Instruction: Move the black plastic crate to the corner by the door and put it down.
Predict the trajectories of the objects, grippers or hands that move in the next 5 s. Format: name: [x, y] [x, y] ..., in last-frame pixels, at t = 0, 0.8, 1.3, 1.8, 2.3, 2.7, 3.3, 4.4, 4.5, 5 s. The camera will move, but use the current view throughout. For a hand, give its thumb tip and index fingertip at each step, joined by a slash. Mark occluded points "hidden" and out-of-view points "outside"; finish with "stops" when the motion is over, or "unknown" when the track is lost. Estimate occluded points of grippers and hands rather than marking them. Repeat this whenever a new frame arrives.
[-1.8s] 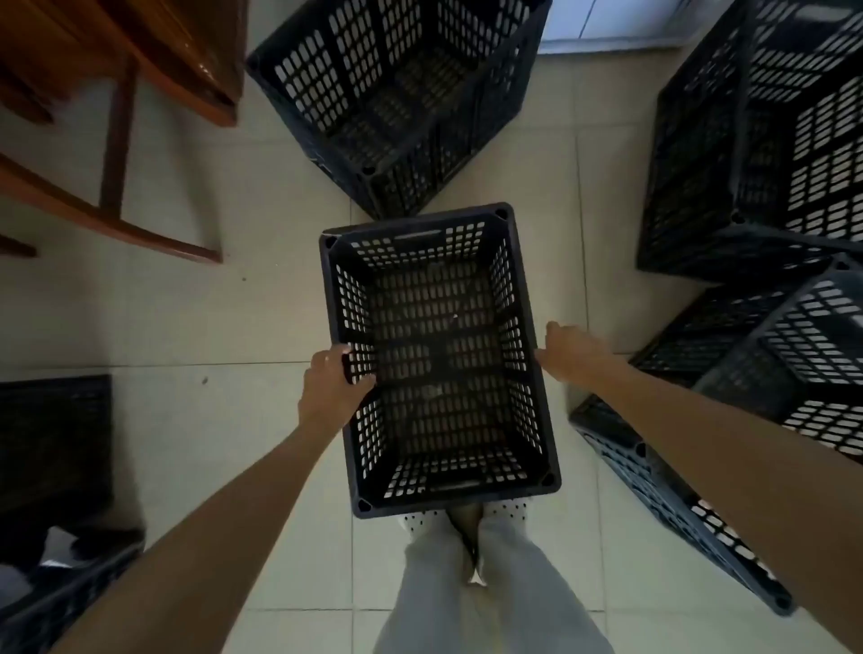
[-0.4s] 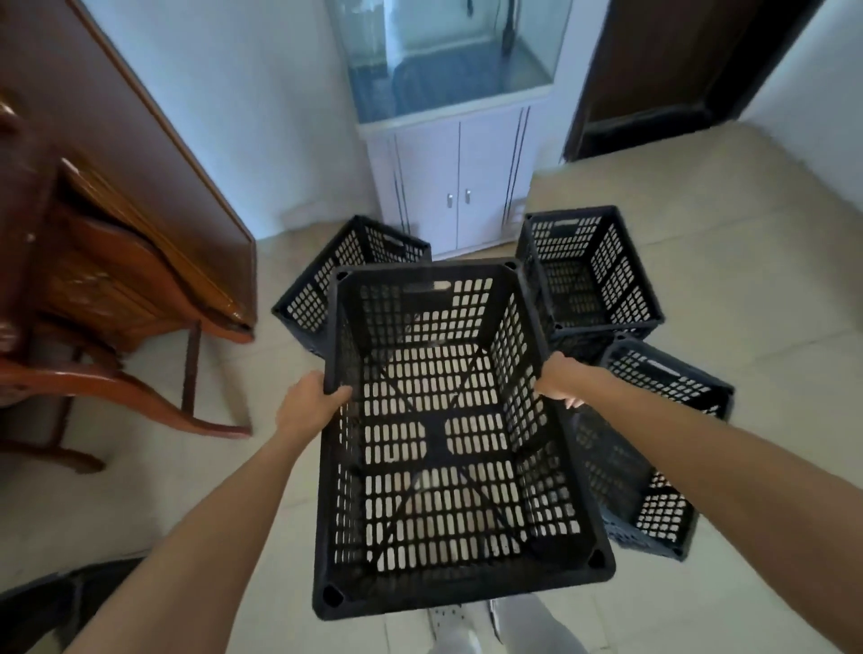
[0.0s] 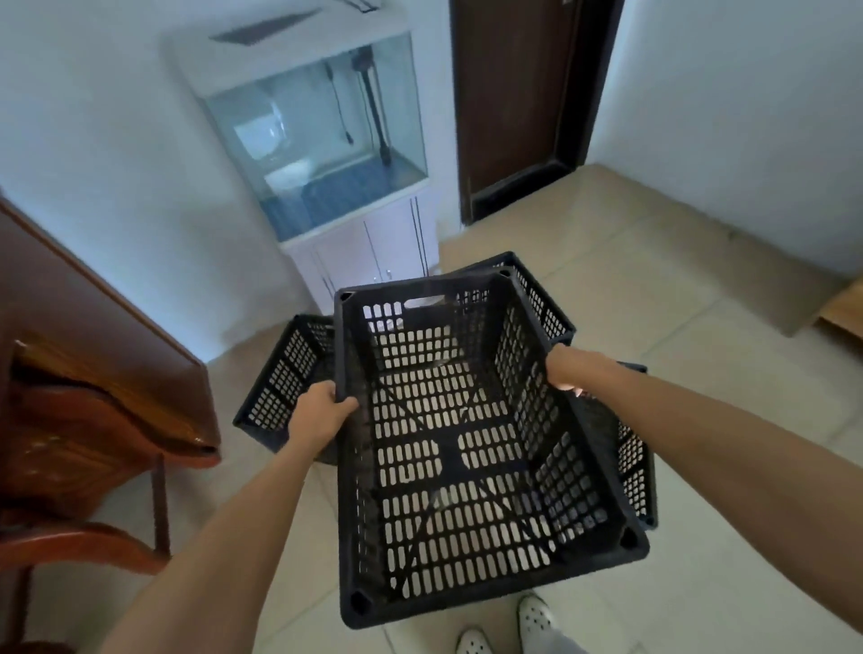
black plastic crate: [465, 445] [802, 420] [849, 348] [819, 244] [806, 177] [781, 147] [738, 122] [684, 181] [681, 185] [672, 194]
left hand: [356, 398]/[348, 407] [726, 320]/[712, 327] [780, 262]/[768, 268] [758, 185]/[754, 184] [760, 124]/[755, 125] [739, 103]/[731, 106] [705, 86]/[699, 91] [657, 173]/[652, 177] [656, 176]/[652, 180] [654, 187]/[650, 193]
right hand: [559, 373]/[561, 371] outside outside outside outside [857, 100]/[852, 110] [805, 86]/[804, 93] [722, 150]/[719, 153] [717, 154]/[716, 157] [703, 164]/[702, 167]

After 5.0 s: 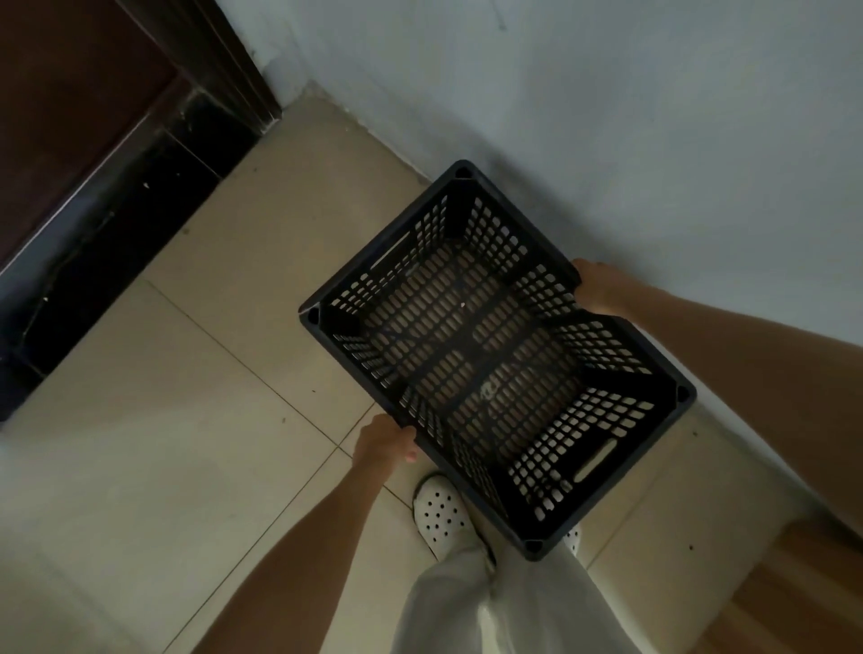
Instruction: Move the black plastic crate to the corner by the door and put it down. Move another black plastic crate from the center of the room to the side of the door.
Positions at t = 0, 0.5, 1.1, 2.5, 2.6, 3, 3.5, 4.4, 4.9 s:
left hand: [411, 431]/[404, 436] [395, 417]/[396, 402] unknown
right hand: [566, 292]/[567, 272] [555, 306]/[532, 265] unknown

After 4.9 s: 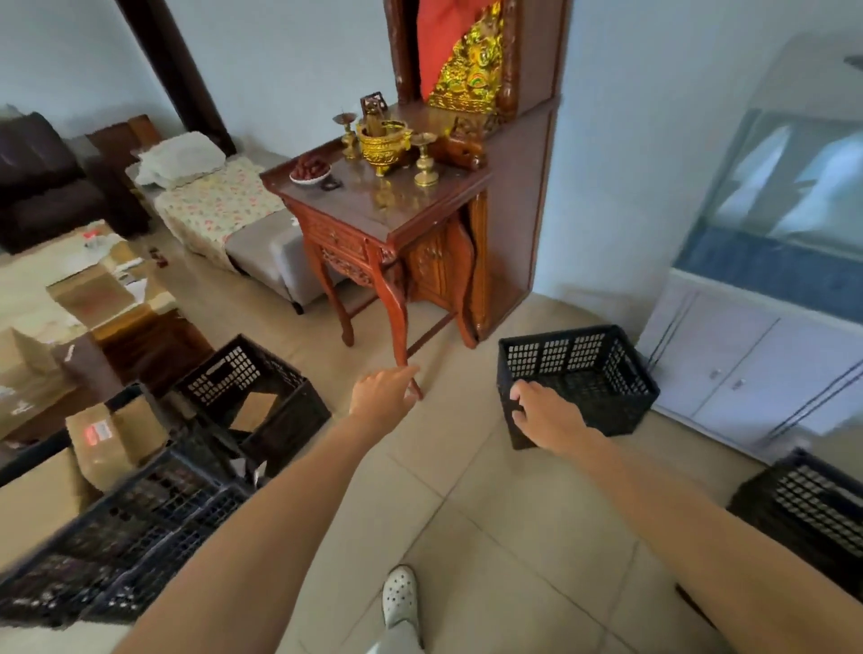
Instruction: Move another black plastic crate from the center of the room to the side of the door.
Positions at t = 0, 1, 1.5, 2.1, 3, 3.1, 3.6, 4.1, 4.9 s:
black plastic crate: [573, 384] [573, 384] [573, 384] [564, 383] [560, 392] [559, 395] [571, 400] [645, 426] outside
left hand: [418, 397]/[421, 369] [571, 272]/[571, 272] [575, 274]/[574, 276] [552, 336]/[560, 329] [558, 339]/[551, 338] [560, 340]/[554, 338] [586, 330]/[581, 325] [686, 331]/[675, 320] outside
right hand: [515, 408]/[514, 396] [642, 328]/[644, 329] [626, 331]/[632, 333] [595, 390]/[606, 395] [592, 394]/[600, 412] [593, 396]/[601, 415] [613, 410]/[613, 426] [709, 474]/[693, 487] outside

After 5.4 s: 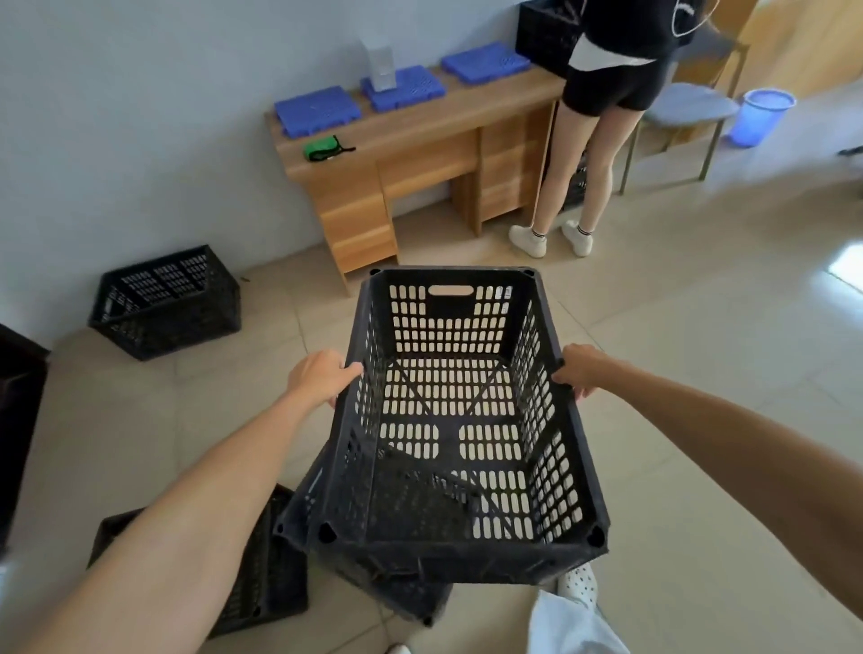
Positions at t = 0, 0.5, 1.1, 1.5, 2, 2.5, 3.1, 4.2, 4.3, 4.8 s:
black plastic crate: [452, 425] [523, 319] [401, 259] [315, 232] [240, 212] [153, 208] [95, 193] [99, 233] [100, 234] [106, 234]
left hand: [356, 366]/[339, 385] [423, 288]/[414, 304] [307, 241]/[303, 256] [228, 233]/[227, 239] [153, 215]/[156, 227] [67, 224]/[74, 233] [28, 216]/[29, 227] [85, 259]/[85, 267] [87, 261]/[87, 268] [97, 261]/[97, 270]
right hand: [555, 376]/[567, 383] [599, 262]/[610, 260] [441, 196]/[447, 195] [344, 181]/[349, 186] [248, 163]/[253, 167] [163, 164]/[166, 169] [111, 159]/[116, 155] [112, 205]/[117, 209] stops

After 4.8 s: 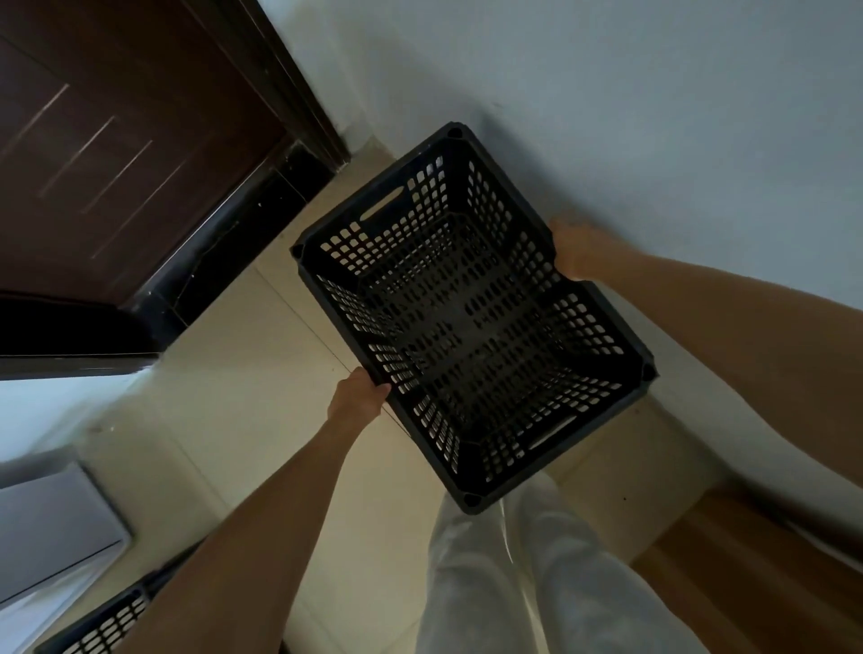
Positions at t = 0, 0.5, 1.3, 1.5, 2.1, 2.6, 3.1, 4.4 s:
black plastic crate: [465, 320] [472, 321] [473, 324] [474, 319] [471, 319] [471, 328] [467, 331] [440, 311]
left hand: [385, 385]/[373, 387] [398, 385]/[381, 382] [515, 513]/[506, 457] [516, 494]/[520, 446] [522, 496]/[526, 449] [455, 403]/[463, 374] [338, 264]/[323, 211] [325, 236]/[320, 200]
right hand: [565, 249]/[560, 227] [571, 267]/[571, 237] [541, 437]/[537, 410] [552, 437]/[538, 404] [551, 434]/[543, 404] [527, 389]/[518, 357] [425, 260]/[408, 212] [363, 219]/[341, 174]

